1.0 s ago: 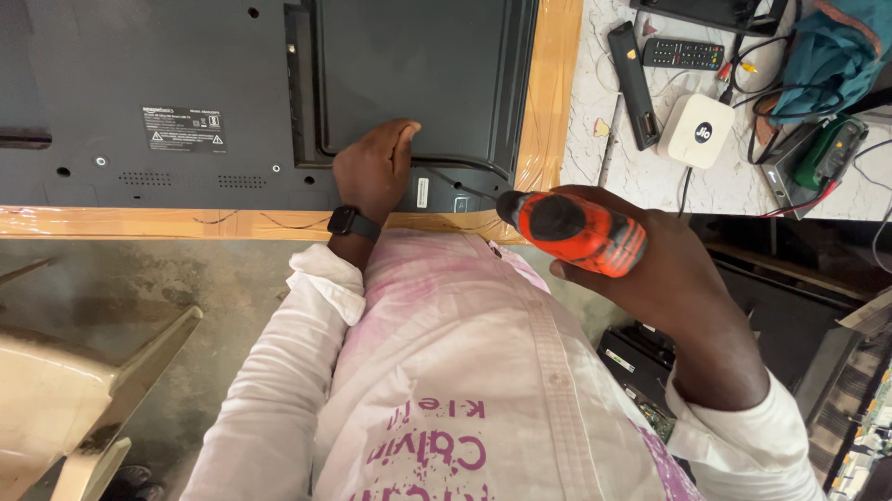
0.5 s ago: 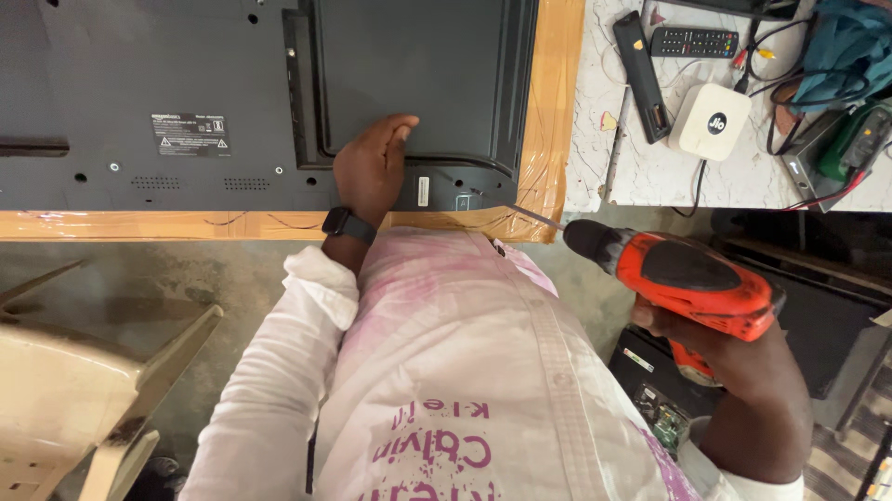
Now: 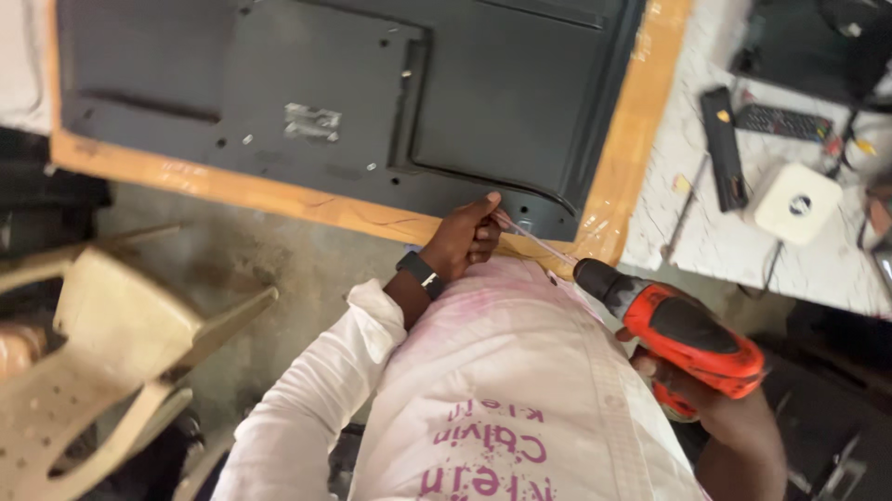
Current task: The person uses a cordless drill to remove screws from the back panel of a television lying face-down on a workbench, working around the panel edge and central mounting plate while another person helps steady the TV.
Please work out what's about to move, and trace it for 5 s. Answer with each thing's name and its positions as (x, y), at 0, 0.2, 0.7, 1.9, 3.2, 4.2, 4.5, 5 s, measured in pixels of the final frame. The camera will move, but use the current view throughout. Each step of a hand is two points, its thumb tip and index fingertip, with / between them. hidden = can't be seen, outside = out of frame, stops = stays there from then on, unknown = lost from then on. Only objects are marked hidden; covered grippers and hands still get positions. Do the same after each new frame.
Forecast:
orange and black cordless drill: (679, 335) (639, 322) (526, 296) (392, 234) (397, 231) (416, 247) (410, 240) (396, 246)
left hand: (489, 190)/(496, 222) (458, 190)/(469, 216) (327, 135)/(342, 169) (336, 146)/(338, 172) stops
right hand: (642, 369)/(646, 328) (622, 360)/(607, 272) (481, 332)/(506, 236) (383, 267)/(388, 181) (380, 266)/(390, 184) (398, 287)/(415, 199) (393, 278)/(404, 186) (385, 275)/(394, 189)

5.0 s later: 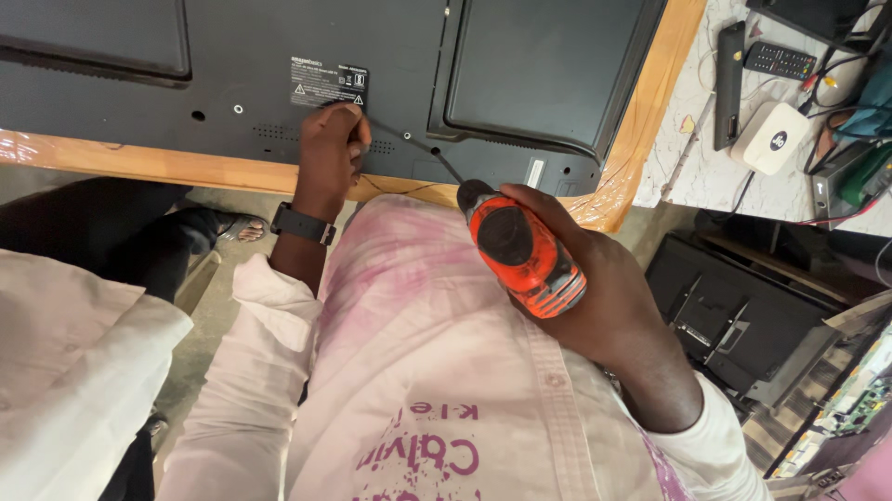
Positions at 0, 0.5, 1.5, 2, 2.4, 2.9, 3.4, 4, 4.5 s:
orange and black cordless drill: (519, 249) (525, 243) (568, 252) (604, 275) (547, 250) (526, 233) (540, 232) (544, 236) (618, 264)
left hand: (353, 109)/(358, 140) (354, 109)/(360, 139) (357, 118)/(369, 140) (363, 136)/(371, 142) (361, 133)/(365, 146) (362, 134)/(366, 147) (366, 135)/(371, 147) (366, 134)/(372, 146) (362, 119)/(366, 143)
right hand: (504, 280)/(510, 183) (505, 272)/(513, 183) (536, 298)/(547, 200) (566, 322)/(574, 223) (526, 291)/(538, 191) (514, 265)/(519, 167) (519, 273)/(525, 171) (523, 274)/(532, 181) (580, 311)/(589, 214)

